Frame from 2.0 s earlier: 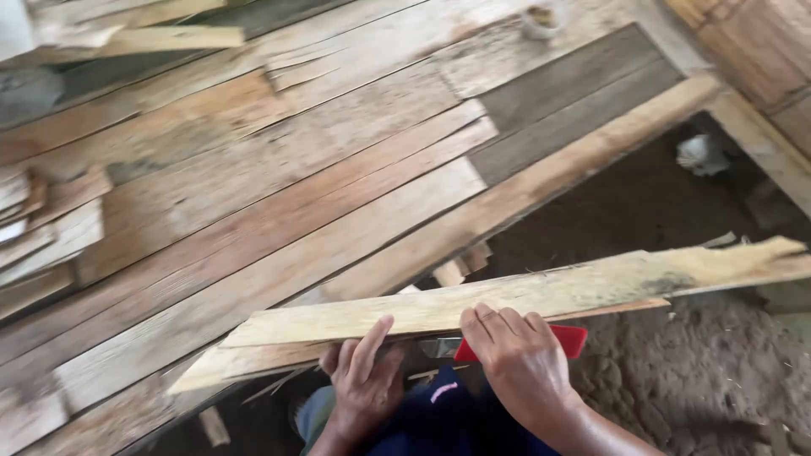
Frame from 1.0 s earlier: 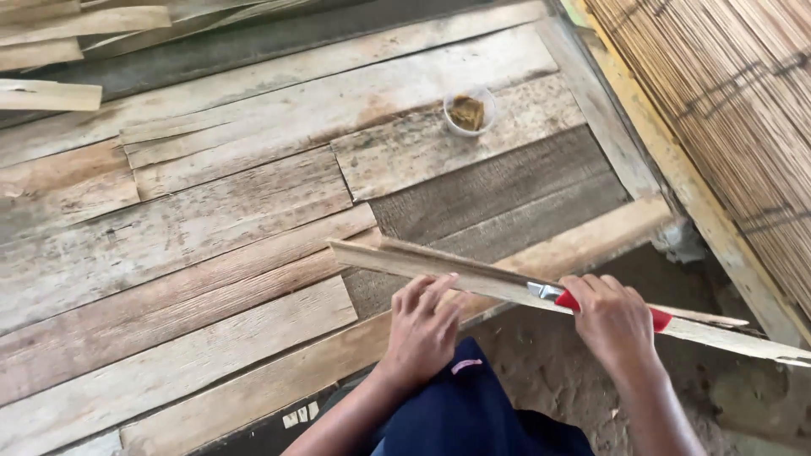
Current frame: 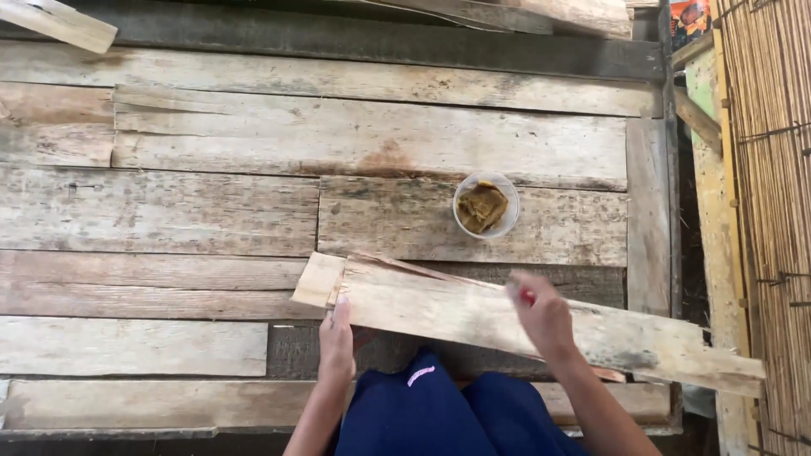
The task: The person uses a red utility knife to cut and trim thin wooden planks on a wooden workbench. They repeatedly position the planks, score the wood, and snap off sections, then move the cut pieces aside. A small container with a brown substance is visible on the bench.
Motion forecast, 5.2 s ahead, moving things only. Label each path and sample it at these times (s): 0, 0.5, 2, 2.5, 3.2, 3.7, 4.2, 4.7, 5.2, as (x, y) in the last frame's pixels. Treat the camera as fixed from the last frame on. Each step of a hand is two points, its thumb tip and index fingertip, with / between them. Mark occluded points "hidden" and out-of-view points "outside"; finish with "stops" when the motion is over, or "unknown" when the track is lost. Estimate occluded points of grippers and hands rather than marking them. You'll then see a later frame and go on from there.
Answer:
red utility knife: (525, 295) (527, 198) (575, 220) (507, 323) (533, 304) (526, 304) (555, 343) (544, 340) (519, 267)
clear plastic tub of brown paste: (487, 206) (494, 169) (488, 152) stops
long pale wooden plank: (539, 320) (529, 313) (507, 309) (506, 312) (509, 290) (517, 290) (528, 301) (527, 307) (514, 293)
reddish-brown wooden plank: (424, 270) (436, 275) (531, 221) (520, 214) stops
short greyish wooden plank: (319, 280) (326, 278) (362, 198) stops
left hand: (344, 298)/(347, 297) (350, 306)/(369, 315) (373, 290)/(379, 272) (305, 291)/(306, 276) (327, 302)/(318, 278) (330, 301)/(319, 277) (312, 299)/(311, 276) (308, 299)/(317, 281) (333, 303)/(317, 276)
right hand: (508, 289)/(511, 274) (504, 192)/(512, 190) (568, 230)/(577, 203) (478, 340)/(466, 284) (505, 322)/(488, 273) (501, 319)/(482, 272) (538, 335)/(525, 326) (544, 325)/(528, 317) (509, 271)/(512, 270)

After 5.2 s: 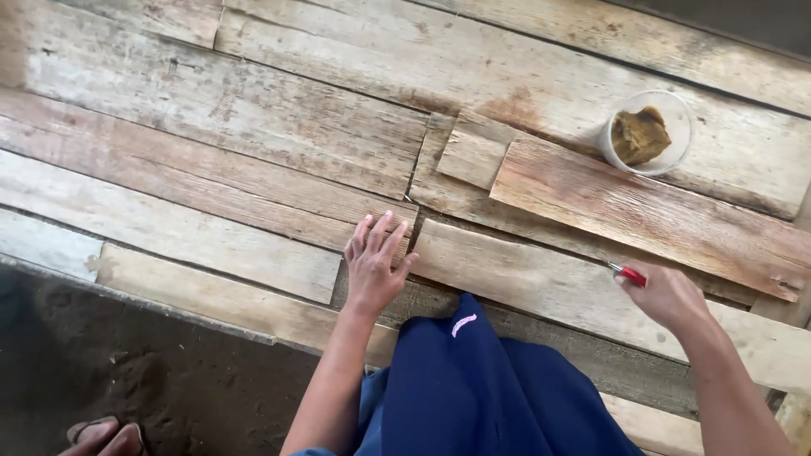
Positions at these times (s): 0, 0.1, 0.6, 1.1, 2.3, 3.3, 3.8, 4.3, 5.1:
red utility knife: (632, 275) (629, 269) (625, 261) (622, 262) (702, 426) (768, 331) (767, 324) (777, 345) (769, 362)
left hand: (416, 257)/(406, 224) (420, 259)/(406, 224) (394, 256)/(406, 227) (415, 257)/(409, 225) (456, 261)/(468, 231) (724, 350)/(740, 305) (719, 351)/(738, 306) (719, 356)/(738, 305) (723, 360)/(740, 306)
right hand: (619, 277)/(619, 275) (617, 272)/(617, 280) (610, 270)/(616, 270) (608, 270)/(613, 270) (716, 397)/(705, 398) (768, 335)/(761, 339) (768, 338)/(762, 340) (781, 355)/(770, 357) (768, 365)/(760, 372)

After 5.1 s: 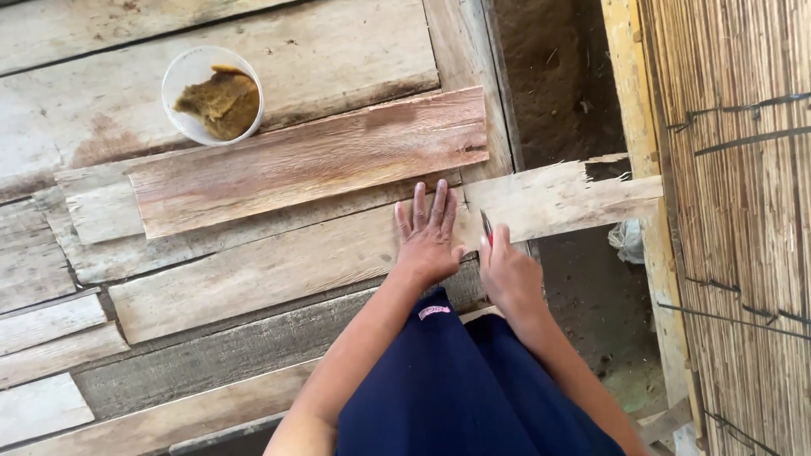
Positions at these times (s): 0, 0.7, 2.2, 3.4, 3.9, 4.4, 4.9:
red utility knife: (489, 234) (473, 220) (557, 283) (550, 306) (476, 228) (475, 221) (472, 220)
long pale wooden plank: (329, 260) (321, 255) (295, 265) stops
jagged pale wood offcut: hidden hidden (579, 216) (502, 287) stops
right hand: (483, 241)/(493, 245) (472, 228)/(479, 232) (558, 251)/(561, 250) (546, 277)/(546, 269) (471, 231)/(480, 238) stops

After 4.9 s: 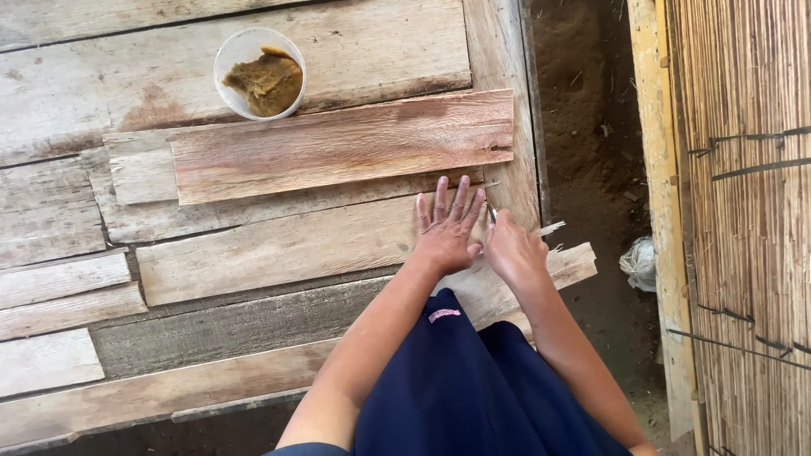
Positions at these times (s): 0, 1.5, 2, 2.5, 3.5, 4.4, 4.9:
red utility knife: (493, 218) (497, 243) (511, 295) (493, 222) (506, 288) (497, 228) (511, 293)
right hand: (490, 226)/(498, 234) (494, 249)/(502, 255) (499, 267)/(507, 274) (489, 229)/(497, 233) (495, 261)/(502, 271) (490, 231)/(499, 234) (491, 261)/(504, 267)

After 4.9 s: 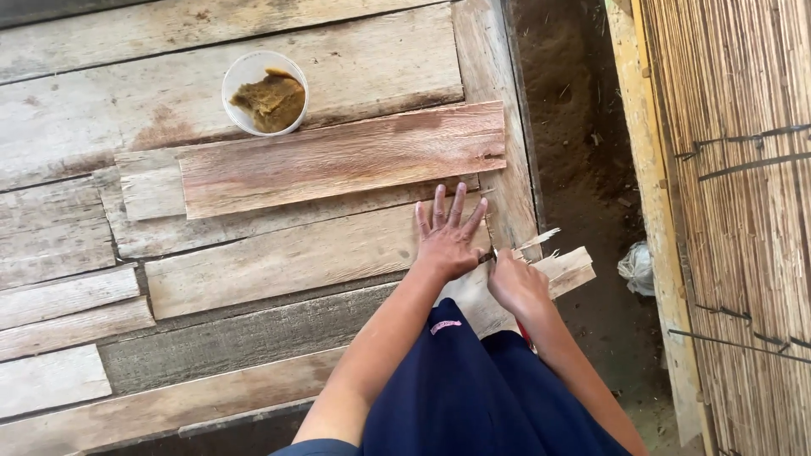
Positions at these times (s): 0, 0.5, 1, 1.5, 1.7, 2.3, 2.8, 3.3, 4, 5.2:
red utility knife: (509, 294) (506, 243) (505, 212) (482, 200) (482, 199) (498, 241) (497, 245) (600, 313) (598, 337) (371, 189)
jagged pale wood offcut: (513, 286) (513, 286) (513, 286) (513, 286) (513, 286) (513, 286) (513, 286) (503, 302) (507, 306) (200, 276)
left hand: (483, 254)/(484, 204) (477, 252)/(476, 198) (477, 254)/(470, 198) (473, 251)/(470, 197) (470, 250)/(471, 197) (476, 253)/(470, 197) (476, 257)/(470, 197) (471, 255)/(472, 205) (407, 313)/(409, 289) (128, 343)/(107, 320)
right hand: (489, 263)/(502, 269) (498, 245)/(505, 235) (495, 214)/(503, 208) (480, 213)/(485, 214) (482, 214)/(484, 213) (496, 251)/(487, 226) (493, 244)/(501, 247) (578, 295)/(585, 295) (582, 315)/(596, 308) (355, 198)/(345, 172)

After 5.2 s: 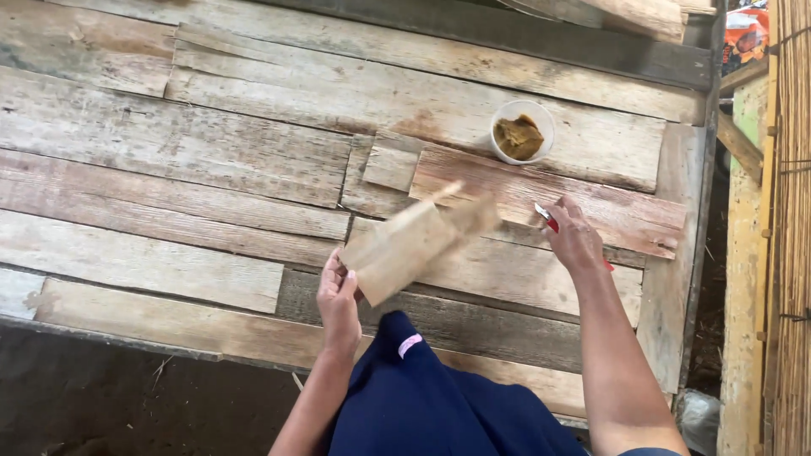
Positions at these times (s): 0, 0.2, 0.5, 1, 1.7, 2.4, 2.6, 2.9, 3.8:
red utility knife: (564, 232) (577, 243) (620, 283) (497, 308) (469, 303) (540, 230) (549, 198) (556, 193) (639, 248)
reddish-brown wooden plank: (547, 200) (545, 202) (596, 261) (473, 328) (441, 315) (489, 258) (490, 256) (496, 263) (496, 263)
short greyish wooden plank: (392, 162) (392, 162) (392, 162) (392, 162) (392, 162) (392, 162) (392, 162) (523, 190) (496, 193)
jagged pale wood offcut: (416, 244) (392, 196) (400, 140) (394, 127) (394, 127) (394, 127) (394, 127) (394, 113) (367, 175)
left hand: (352, 273)/(337, 248) (333, 237)/(317, 218) (338, 190)/(318, 176) (330, 257)/(333, 238) (384, 334)/(384, 290) (423, 284)/(434, 241) (424, 225)/(419, 193) (400, 181)/(382, 155) (333, 211)/(314, 174)
right hand: (545, 234)/(545, 210) (558, 228)/(550, 224) (607, 269)/(603, 252) (489, 311)/(497, 325) (449, 298)/(444, 288) (514, 214)/(512, 217) (533, 190)/(534, 166) (536, 196)/(540, 176) (617, 236)/(619, 232)

